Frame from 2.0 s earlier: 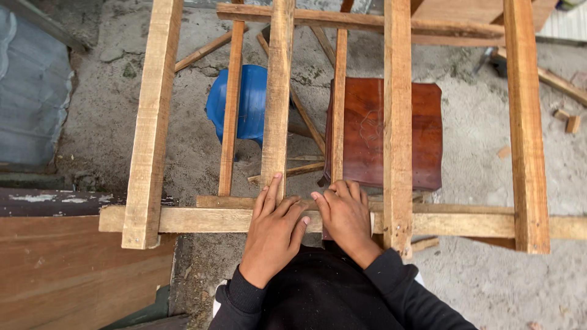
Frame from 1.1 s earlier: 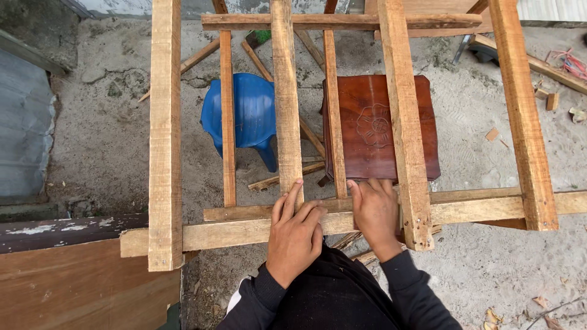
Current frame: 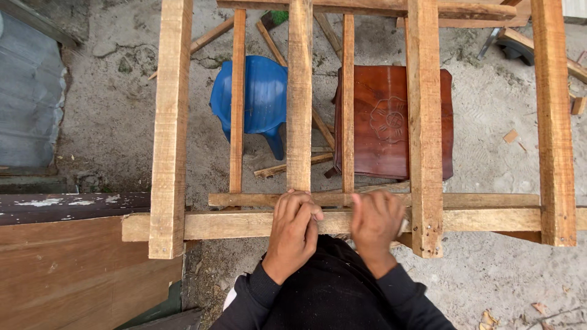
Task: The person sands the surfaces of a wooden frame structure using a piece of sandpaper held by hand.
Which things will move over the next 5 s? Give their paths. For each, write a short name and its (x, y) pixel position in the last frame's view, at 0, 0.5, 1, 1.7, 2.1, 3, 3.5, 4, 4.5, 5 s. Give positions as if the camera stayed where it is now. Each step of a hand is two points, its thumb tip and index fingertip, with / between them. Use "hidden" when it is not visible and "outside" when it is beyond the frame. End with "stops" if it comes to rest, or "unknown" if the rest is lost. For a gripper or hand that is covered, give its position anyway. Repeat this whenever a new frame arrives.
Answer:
piece of sandpaper: (403, 226) (371, 228) (353, 234) (384, 222) (354, 235) (338, 237) (345, 224) (361, 225) (403, 215) (343, 236)
left hand: (311, 217)/(317, 215) (316, 221)/(320, 223) (315, 229)/(323, 223) (309, 212)/(317, 192) (309, 214)/(323, 193) (312, 218)/(326, 197) (311, 211)/(316, 194) (312, 209)/(313, 192) (301, 209)/(304, 192) (303, 209)/(307, 193)
right hand: (348, 197)/(356, 203) (324, 208)/(331, 210) (354, 198)/(362, 206) (331, 196)/(338, 205) (347, 196)/(355, 201) (334, 195)/(343, 207) (343, 185)/(349, 195) (353, 186)/(359, 195) (346, 184)/(356, 196) (344, 200)/(351, 209)

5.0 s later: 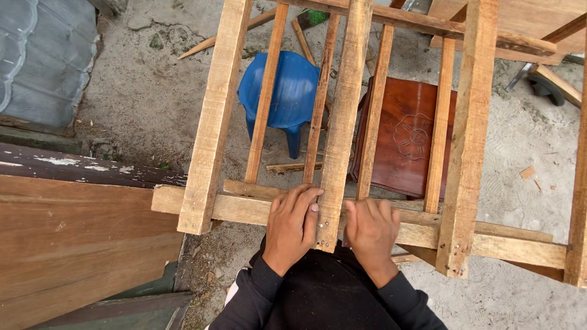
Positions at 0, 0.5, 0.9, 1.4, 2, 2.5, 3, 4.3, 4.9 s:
piece of sandpaper: (347, 239) (366, 237) (346, 221) (344, 193) (274, 199) (266, 208) (283, 207) (288, 213) (296, 216)
left hand: (313, 205)/(318, 189) (343, 216)/(350, 202) (312, 210)/(318, 197) (239, 202)/(246, 194) (204, 187)/(213, 169) (207, 194)/(227, 180) (215, 187)/(231, 162) (189, 178)/(202, 156) (184, 179)/(200, 162)
right hand: (353, 204)/(358, 214) (375, 201)/(380, 214) (355, 181)/(355, 199) (281, 181)/(298, 185) (236, 165)/(247, 172) (268, 165)/(274, 181) (242, 179)/(251, 186) (247, 179)/(257, 191) (265, 168)/(269, 185)

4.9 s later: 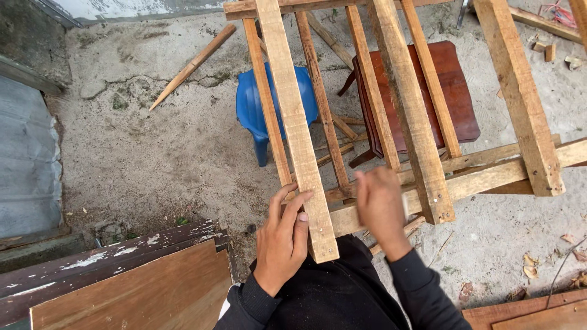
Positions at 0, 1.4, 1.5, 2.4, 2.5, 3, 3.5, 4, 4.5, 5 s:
piece of sandpaper: (405, 207) (341, 218) (379, 219) (305, 248) (303, 250) (280, 242) (310, 249) (285, 218) (264, 174) (267, 164)
left hand: (301, 216)/(307, 195) (302, 208)/(314, 179) (302, 203)/(314, 172) (301, 186)/(315, 163) (300, 187)/(313, 167) (283, 165)/(295, 161) (281, 158)/(292, 157) (268, 110)/(276, 111) (284, 111)/(287, 118) (283, 69)/(282, 77)
right hand: (353, 177)/(359, 191) (345, 174)/(352, 184) (334, 180)/(341, 188) (319, 201)/(324, 216) (319, 200)/(323, 216) (305, 193)/(307, 209) (308, 179)/(305, 197) (279, 154)/(274, 174) (314, 147)/(299, 171) (311, 136)/(297, 160)

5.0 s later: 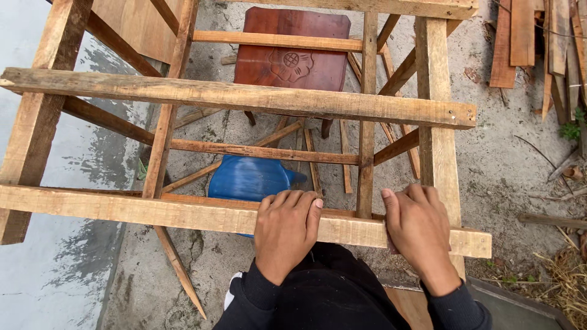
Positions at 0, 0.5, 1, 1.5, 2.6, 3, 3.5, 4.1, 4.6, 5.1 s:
piece of sandpaper: (392, 245) (422, 225) (398, 224) (355, 243) (366, 226) (330, 239) (358, 223) (358, 228) (337, 222) (318, 220)
left hand: (318, 200)/(314, 199) (317, 204)/(314, 201) (323, 207)/(312, 216) (311, 206)/(306, 196) (284, 202)/(287, 193) (276, 211)/(276, 194) (266, 205)/(268, 196) (258, 211)/(263, 200) (263, 205)/(262, 209) (264, 204)/(262, 207)
right hand: (380, 194)/(387, 211) (353, 189)/(363, 206) (338, 192)/(349, 209) (352, 193)/(362, 211) (302, 197)/(318, 207) (320, 191)/(335, 206) (302, 186)/(315, 203) (304, 183)/(316, 200) (279, 184)/(298, 201) (320, 171)/(330, 192)

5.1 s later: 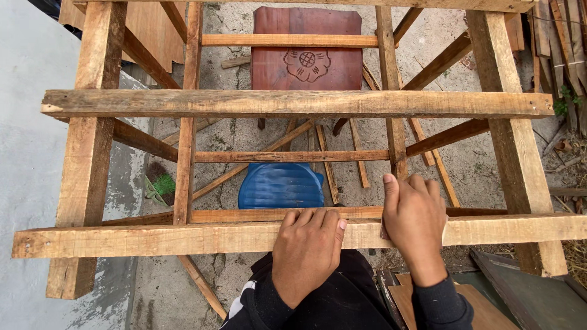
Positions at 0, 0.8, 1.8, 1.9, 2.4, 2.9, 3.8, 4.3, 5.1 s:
piece of sandpaper: (385, 230) (364, 241) (408, 228) (384, 227) (402, 219) (373, 222) (359, 221) (369, 214) (363, 212)
left hand: (343, 221)/(333, 224) (343, 219)/(333, 220) (303, 211)/(302, 200) (299, 205)/(300, 192) (290, 198)/(282, 192) (293, 200)/(289, 209) (274, 193)/(272, 190) (272, 192)/(271, 191) (272, 185)/(273, 182)
right hand: (386, 179)/(391, 199) (355, 188)/(365, 206) (347, 185)/(355, 196) (315, 204)/(328, 212) (342, 178)/(351, 193) (303, 194)/(319, 202) (291, 191)/(306, 199) (308, 171)/(321, 191) (297, 176)/(311, 192)

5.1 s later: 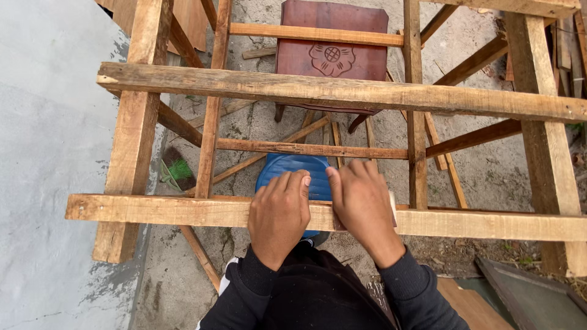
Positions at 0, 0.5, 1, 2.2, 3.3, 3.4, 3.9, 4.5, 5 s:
piece of sandpaper: (393, 210) (389, 207) (405, 217) (396, 211) (381, 212) (393, 211) (360, 211) (302, 220) (319, 219)
left hand: (306, 180)/(305, 178) (310, 182)/(307, 176) (309, 188)/(305, 192) (300, 180)/(305, 177) (289, 169)/(289, 168) (292, 168)/(289, 172) (284, 168)/(288, 164) (227, 181)/(230, 183) (226, 186)/(229, 183)
right hand: (328, 173)/(339, 189) (317, 187)/(332, 194) (347, 169)/(355, 186) (332, 174)/(343, 195) (323, 167)/(333, 184) (341, 159)/(349, 173) (298, 180)/(312, 190) (245, 180)/(263, 192) (273, 164)/(285, 180)

